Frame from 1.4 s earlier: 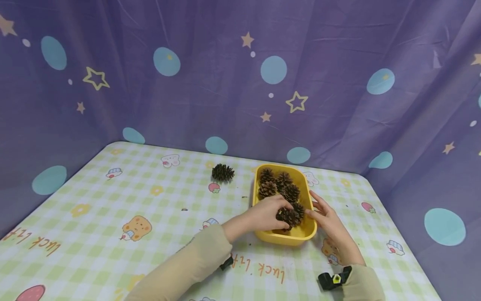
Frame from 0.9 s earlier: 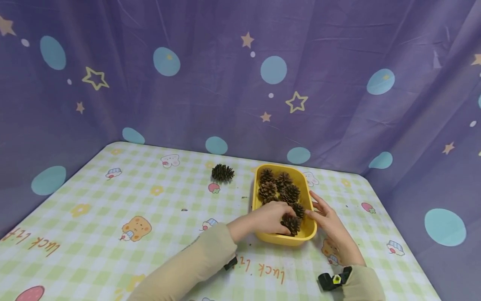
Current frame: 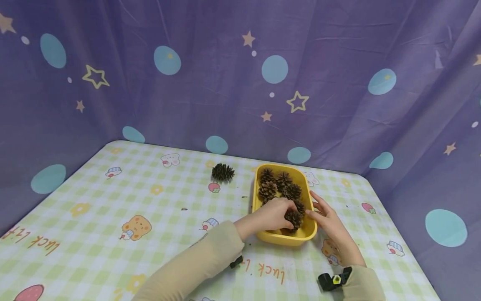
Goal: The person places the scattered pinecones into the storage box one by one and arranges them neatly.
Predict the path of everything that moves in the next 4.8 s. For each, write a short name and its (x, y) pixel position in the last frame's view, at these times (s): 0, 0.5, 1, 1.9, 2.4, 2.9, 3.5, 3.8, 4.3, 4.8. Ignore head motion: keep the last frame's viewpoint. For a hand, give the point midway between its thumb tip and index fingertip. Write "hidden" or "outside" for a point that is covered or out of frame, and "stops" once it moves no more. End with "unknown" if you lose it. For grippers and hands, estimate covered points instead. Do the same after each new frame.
left hand: (291, 220) (291, 220) (281, 212) (241, 176) (231, 168) (227, 171) (224, 171) (222, 170) (223, 170) (226, 172)

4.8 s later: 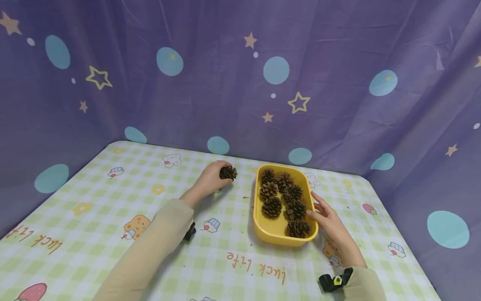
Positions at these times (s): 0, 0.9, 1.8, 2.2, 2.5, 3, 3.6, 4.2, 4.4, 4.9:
dark brown pinecone: (228, 173) (244, 181) (266, 197) (272, 208) (274, 215) (275, 219) stops
left hand: (227, 172) (245, 179) (270, 195) (274, 207) (276, 215) (276, 218) stops

